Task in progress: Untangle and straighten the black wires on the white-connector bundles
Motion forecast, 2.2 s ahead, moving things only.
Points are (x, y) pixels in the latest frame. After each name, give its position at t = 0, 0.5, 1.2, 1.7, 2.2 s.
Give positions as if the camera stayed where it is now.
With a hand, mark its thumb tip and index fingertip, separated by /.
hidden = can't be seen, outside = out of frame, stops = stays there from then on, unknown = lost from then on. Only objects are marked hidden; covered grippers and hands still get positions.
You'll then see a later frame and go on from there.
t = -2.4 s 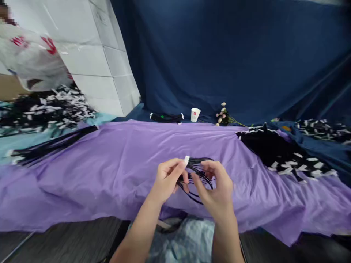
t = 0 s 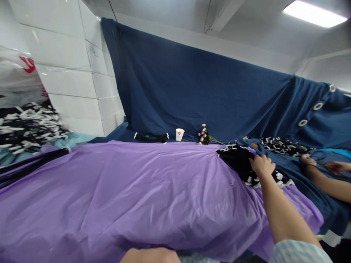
black wire bundle with white connectors: (258, 162) (240, 157) (210, 148) (194, 169) (189, 193)
right hand: (249, 158)/(254, 156) (233, 160)/(237, 157) (208, 151)/(214, 152) (195, 171)/(194, 169) (189, 205)/(197, 196)

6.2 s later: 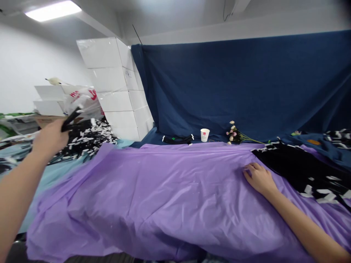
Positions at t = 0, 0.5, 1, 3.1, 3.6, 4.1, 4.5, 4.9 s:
black wire bundle with white connectors and loose ends: hidden (199, 159) (221, 163) hidden hidden (186, 116) (186, 117) (184, 115)
right hand: (241, 170)/(243, 168) (209, 157)/(203, 153) (227, 153)/(228, 154) unknown

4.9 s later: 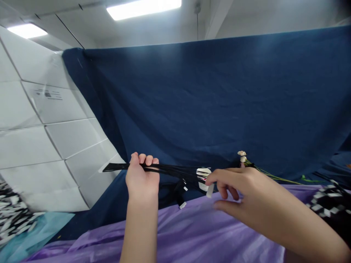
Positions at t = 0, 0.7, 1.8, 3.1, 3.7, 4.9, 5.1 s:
black wire bundle with white connectors and loose ends: (165, 169) (182, 165) (202, 195) (206, 202) (191, 201) (191, 181) (191, 181)
left hand: (138, 154)/(137, 159) (169, 142)/(182, 150) (202, 159)/(197, 152) (204, 155)/(204, 168) (186, 146)/(182, 159) (178, 144)/(179, 157) (182, 145)/(185, 155)
right hand: (221, 198)/(208, 192) (238, 135)/(237, 141) (208, 150)/(207, 155) (199, 152)/(201, 164) (194, 157)/(195, 156) (183, 180)/(197, 189) (181, 191)/(190, 183)

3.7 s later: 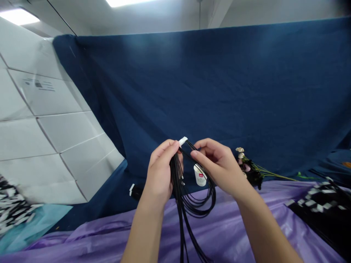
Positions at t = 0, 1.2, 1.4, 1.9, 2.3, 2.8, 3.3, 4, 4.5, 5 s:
black wire bundle with white connectors and loose ends: (185, 196) (186, 176) (187, 176) (187, 173) (186, 174) (185, 174) (196, 170) (189, 166) stops
left hand: (182, 141)/(178, 154) (173, 138)/(175, 152) (178, 140)/(181, 150) (178, 138)/(182, 147) (177, 137)/(183, 146) (171, 144)/(180, 152) (189, 163)/(200, 164) (180, 144)/(188, 151) (179, 139)/(184, 149) (177, 138)/(180, 149)
right hand: (190, 152)/(191, 152) (178, 175)/(192, 185) (176, 186)/(186, 178) (176, 192)/(182, 171) (177, 202)/(189, 193) (187, 203)/(199, 213) (184, 182)/(198, 175) (188, 170)/(195, 178) (178, 178)/(191, 181) (187, 176)/(197, 184)

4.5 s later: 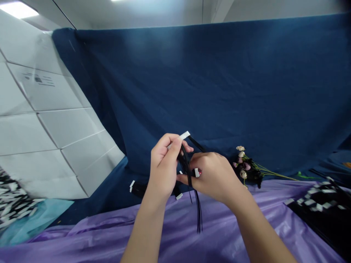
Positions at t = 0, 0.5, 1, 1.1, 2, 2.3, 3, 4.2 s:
black wire bundle with white connectors and loose ends: (189, 165) (188, 165) (190, 162) (190, 162) (190, 165) (191, 165) (189, 165) (174, 158)
left hand: (181, 136)/(186, 147) (178, 135)/(182, 146) (171, 132)/(174, 144) (172, 132)/(175, 143) (174, 133)/(178, 144) (176, 134)/(180, 146) (177, 136)/(180, 149) (160, 131)/(162, 142)
right hand: (179, 175)/(192, 178) (188, 173)/(197, 181) (180, 174)/(194, 172) (179, 176)/(195, 168) (193, 158)/(190, 158) (197, 164)/(191, 167) (195, 170)/(195, 172) (201, 168)/(197, 159)

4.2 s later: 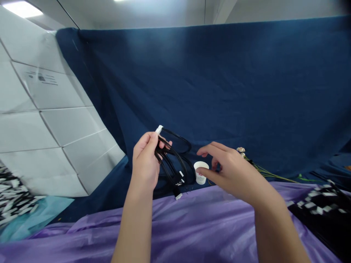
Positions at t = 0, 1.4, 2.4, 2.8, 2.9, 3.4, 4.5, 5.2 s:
black wire bundle with white connectors and loose ends: (173, 158) (181, 157) (182, 158) (183, 158) (183, 158) (183, 158) (181, 157) (180, 157)
right hand: (200, 169)/(196, 159) (189, 169)/(197, 184) (189, 176)/(206, 190) (191, 172)/(207, 188) (191, 171)/(207, 187) (192, 168)/(208, 183) (196, 169)/(196, 181) (196, 168)/(194, 177)

